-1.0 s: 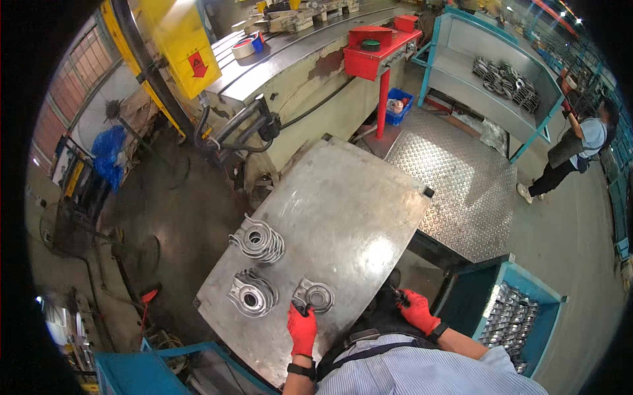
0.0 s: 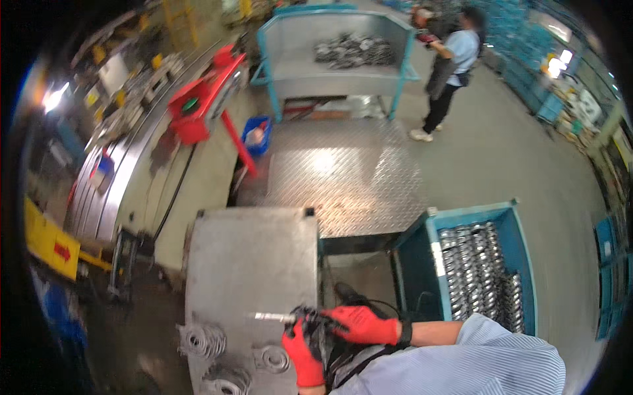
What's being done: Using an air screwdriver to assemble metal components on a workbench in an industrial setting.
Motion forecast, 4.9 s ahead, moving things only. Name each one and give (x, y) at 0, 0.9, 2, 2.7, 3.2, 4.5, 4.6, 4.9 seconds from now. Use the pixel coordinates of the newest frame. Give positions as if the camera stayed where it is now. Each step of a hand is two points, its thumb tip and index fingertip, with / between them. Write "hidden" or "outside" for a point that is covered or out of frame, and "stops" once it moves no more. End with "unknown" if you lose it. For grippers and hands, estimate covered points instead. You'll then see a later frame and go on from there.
slim air screwdriver with black hose: (297, 318) (300, 270) (307, 257) (318, 245) (336, 207) (317, 206) (315, 207) (313, 187)
left hand: (305, 321)/(300, 311) (277, 254)/(275, 243) (269, 238)/(268, 233) (280, 223)/(279, 211) (308, 308)/(287, 305) (278, 370)/(277, 375) (278, 370)/(277, 374) (273, 367)/(269, 367)
right hand: (333, 333)/(323, 313) (321, 280)/(313, 265) (326, 258)/(317, 247) (346, 241)/(339, 249) (348, 207)/(347, 202) (323, 208)/(322, 204) (322, 212)/(322, 208) (311, 332)/(305, 320)

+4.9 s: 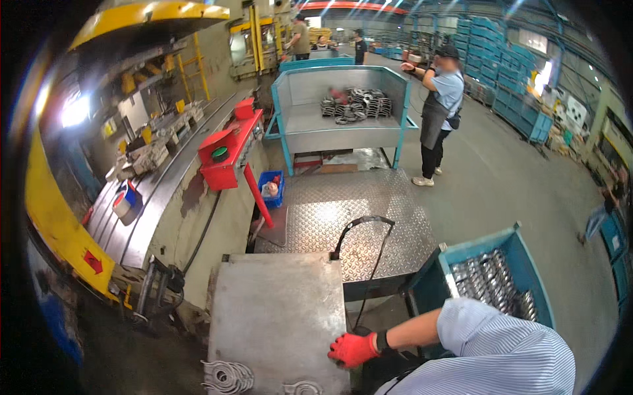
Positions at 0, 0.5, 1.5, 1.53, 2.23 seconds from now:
left hand: outside outside outside outside outside/(278, 390)
right hand: (341, 365)/(334, 355) (312, 393)/(314, 379) outside outside outside

